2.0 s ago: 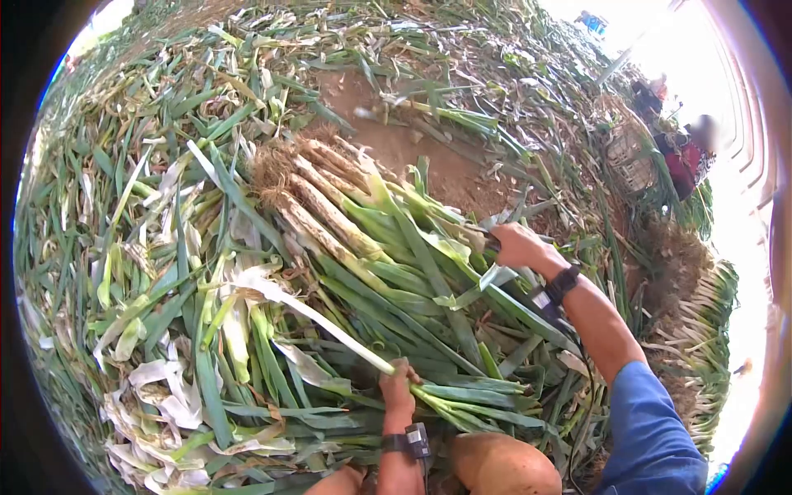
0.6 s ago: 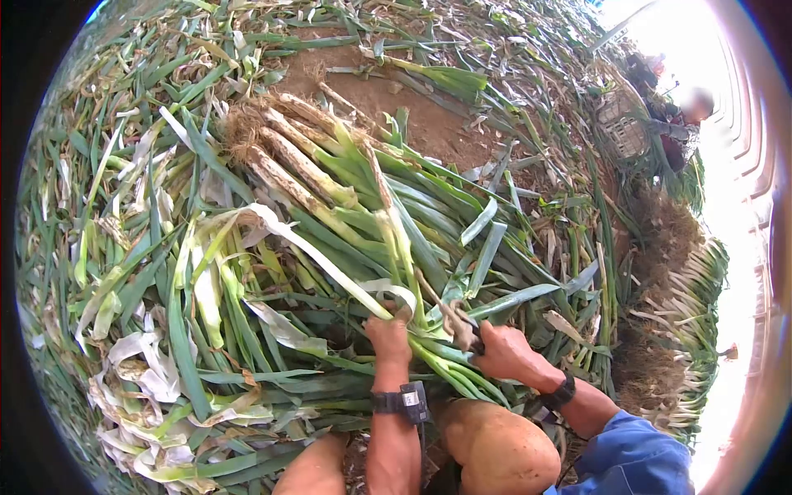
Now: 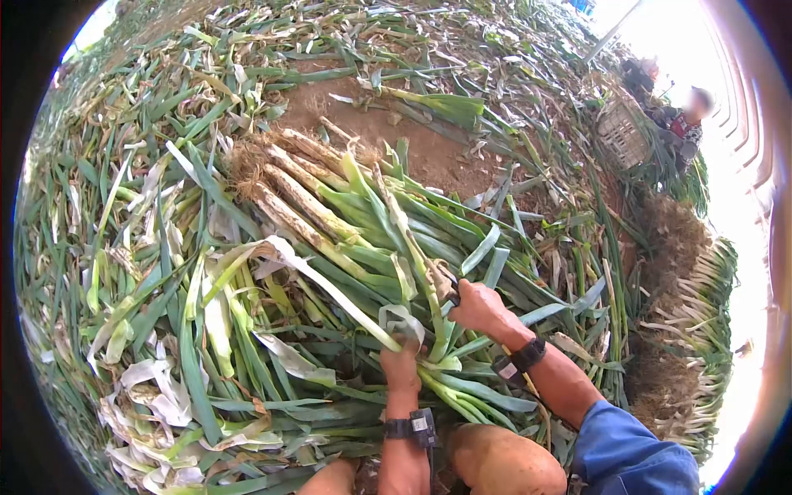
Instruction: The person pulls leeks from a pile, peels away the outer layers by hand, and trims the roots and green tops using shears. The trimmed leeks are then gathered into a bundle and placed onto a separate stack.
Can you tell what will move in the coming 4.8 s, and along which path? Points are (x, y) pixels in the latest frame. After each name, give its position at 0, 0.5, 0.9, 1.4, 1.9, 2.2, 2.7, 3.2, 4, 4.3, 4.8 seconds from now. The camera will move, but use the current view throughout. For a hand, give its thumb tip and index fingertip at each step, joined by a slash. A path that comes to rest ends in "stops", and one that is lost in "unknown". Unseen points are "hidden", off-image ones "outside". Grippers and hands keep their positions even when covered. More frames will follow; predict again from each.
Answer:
bunch of leeks: (381, 337) (379, 337) (354, 321) (418, 308) (426, 320) (426, 317) (426, 319) (382, 318) (351, 338) (346, 341) (327, 348)
leek trimming tool: (443, 285) (414, 244) (433, 341) (465, 383) (483, 321) (460, 286) (439, 268) (444, 354) (410, 304) (376, 286) (394, 297)
left hand: (416, 336)/(407, 334) (411, 340)/(406, 337) (375, 306)/(378, 308) (460, 321)/(448, 320) (457, 323)/(450, 328) (456, 327)/(451, 332) (455, 329)/(450, 330) (409, 335)/(406, 320) (387, 338)/(379, 338) (381, 340)/(373, 340) (359, 347)/(352, 348)
right hand: (452, 310)/(464, 299) (423, 278)/(437, 269) (459, 373)/(455, 353) (487, 421)/(467, 396) (499, 347)/(509, 332) (472, 313)/(482, 301) (452, 297)/(462, 283) (462, 372)/(459, 347) (444, 320)/(444, 306) (402, 299)/(403, 287) (416, 314)/(419, 301)

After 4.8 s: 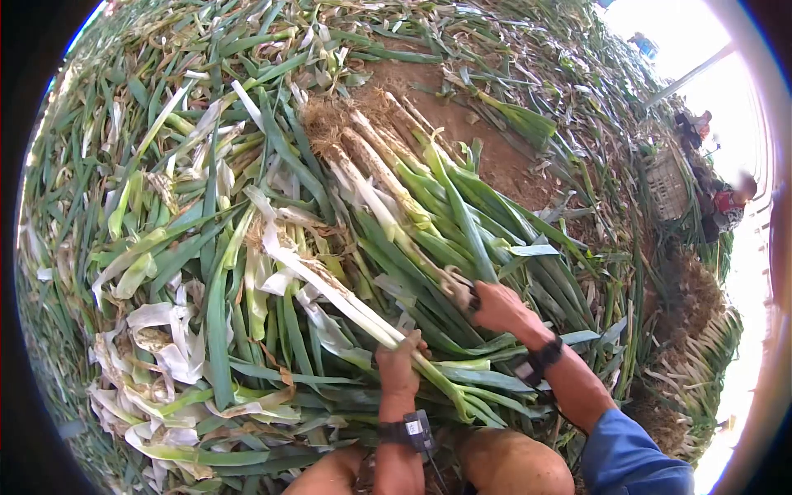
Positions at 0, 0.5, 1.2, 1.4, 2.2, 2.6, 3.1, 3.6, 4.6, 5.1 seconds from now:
bunch of leeks: (381, 329) (378, 331) (370, 311) (367, 307) (339, 329) (325, 355) (401, 338) (393, 328) (395, 326) (402, 334)
leek trimming tool: (458, 291) (420, 253) (448, 339) (418, 321) (451, 298) (526, 337) (501, 296) (441, 243) (443, 340) (479, 373)
left hand: (416, 335)/(407, 334) (410, 332)/(403, 333) (399, 320)/(390, 308) (402, 314)/(393, 306) (373, 342)/(360, 324) (331, 363)/(315, 329) (407, 334)/(420, 326) (415, 327)/(419, 331) (431, 338)/(419, 322) (409, 345)/(407, 319)
right hand: (477, 312)/(480, 300) (437, 279)/(442, 270) (475, 357)/(473, 338) (457, 337)/(455, 322) (479, 325)/(480, 313) (539, 359)/(544, 344) (523, 313)/(522, 304) (460, 262)/(460, 254) (467, 364)/(470, 345) (497, 392)/(504, 374)

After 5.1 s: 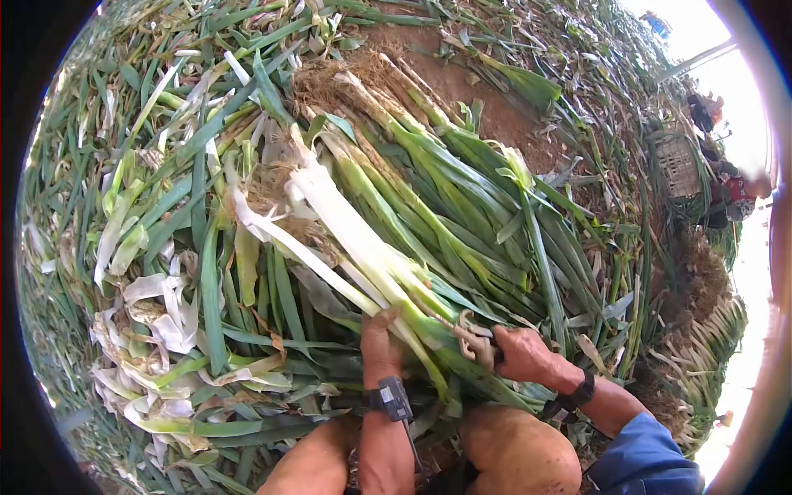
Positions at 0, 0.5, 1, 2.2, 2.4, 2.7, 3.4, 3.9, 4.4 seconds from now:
bunch of leeks: (391, 297) (390, 295) (383, 295) (342, 319) (365, 311) (361, 305) stops
leek trimming tool: (474, 342) (486, 322) (390, 247) (502, 292) (487, 267) (451, 228) (512, 290) (451, 237) (423, 219)
left hand: (397, 308)/(398, 281) (399, 305)/(417, 292) (397, 313)/(414, 301) (333, 318)/(350, 293) (372, 316)/(383, 292) (364, 310)/(382, 288) (360, 312)/(379, 293) stops
right hand: (493, 362)/(501, 344) (508, 346)/(515, 329) (419, 275)/(423, 261) (522, 311)/(524, 297) (512, 290)/(512, 278) (475, 249)/(477, 242) (524, 313)/(529, 299) (468, 260)/(470, 252) (437, 244)/(446, 231)

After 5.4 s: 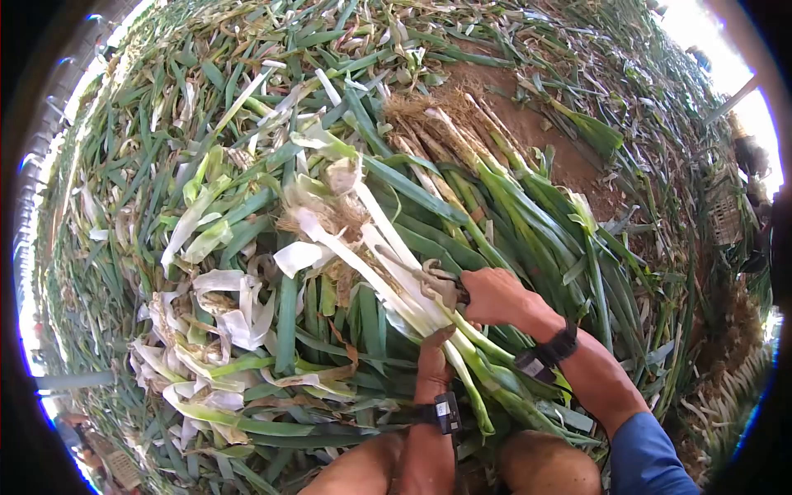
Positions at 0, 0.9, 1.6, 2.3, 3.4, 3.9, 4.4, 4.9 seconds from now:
bunch of leeks: (427, 317) (418, 406) hidden outside (462, 466) (483, 465) (520, 458) outside
leek trimming tool: (439, 285) (534, 370) hidden hidden outside outside outside (694, 412)
left hand: (452, 328)/(461, 315) (457, 451)/(481, 417) unknown
right hand: (476, 304)/(473, 291) (566, 397)/(558, 363) unknown

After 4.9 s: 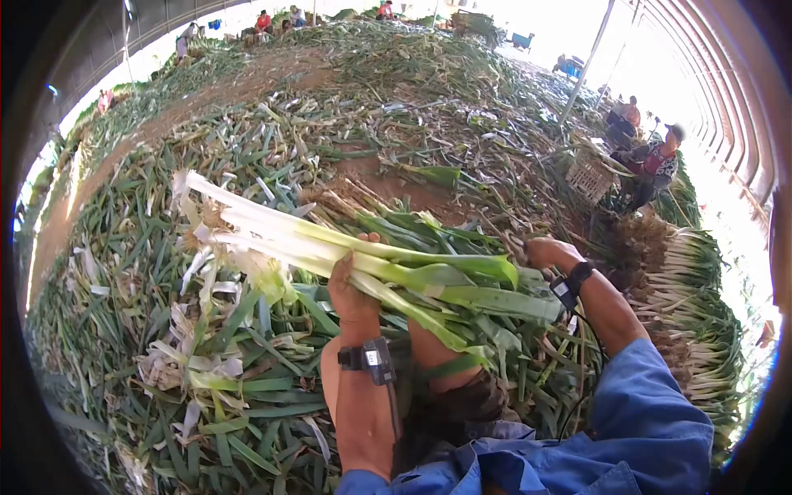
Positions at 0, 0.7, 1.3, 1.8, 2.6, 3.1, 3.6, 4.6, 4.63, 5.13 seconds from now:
bunch of leeks: (359, 260) (354, 243) (372, 83) (350, 130) (436, 245) (443, 286) (437, 270) (397, 291) (400, 292) (405, 303)
left hand: (350, 254)/(362, 236) (411, 263)/(399, 244) (385, 299)/(377, 299) (255, 269)/(195, 251) (198, 314)/(157, 298) (239, 295)/(233, 289) (268, 268)/(265, 246) (407, 345)/(411, 350) (406, 344)/(411, 351) (413, 348)/(418, 350)
right hand: (536, 262)/(531, 250) (360, 267)/(356, 238) (363, 107)/(353, 67) (377, 158)/(352, 116) (464, 269)/(443, 240) (465, 316)/(438, 289) (466, 276)/(449, 259) (405, 322)/(399, 327) (406, 321)/(400, 327) (415, 343)/(409, 337)

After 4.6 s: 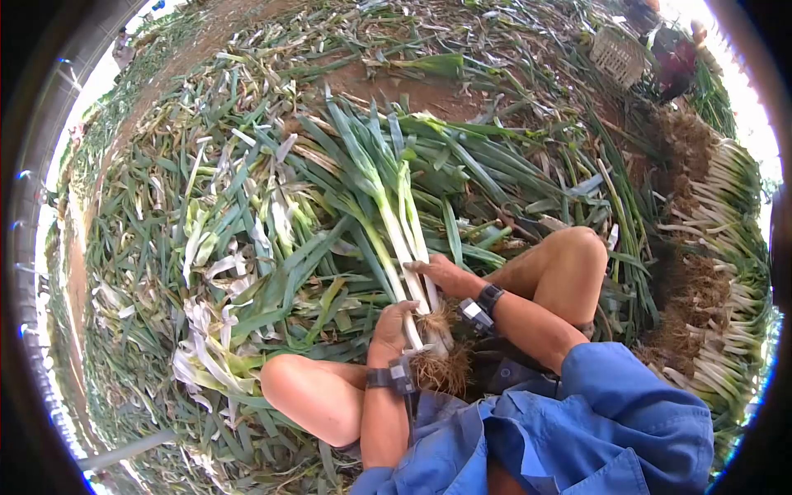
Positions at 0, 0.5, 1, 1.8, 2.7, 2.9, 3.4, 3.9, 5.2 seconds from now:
bunch of leeks: (398, 233) (408, 245) (390, 245) (390, 262) (406, 275) (430, 292) (530, 359) (576, 344) hidden
left hand: (414, 299)/(422, 303) (422, 303)/(430, 303) (401, 284)/(415, 292) (418, 304)/(425, 302) (422, 345)/(432, 337) (406, 302)/(422, 296) (594, 242)/(588, 236) (708, 190)/(688, 170) (371, 257)/(374, 256)
right hand: (410, 269)/(407, 274) (429, 287)/(420, 282) (418, 302)/(429, 297) (420, 282)/(418, 284) (431, 327)/(417, 318) (467, 360)/(463, 341) (549, 387)/(547, 344) (587, 352)/(601, 320) (532, 290)/(533, 275)

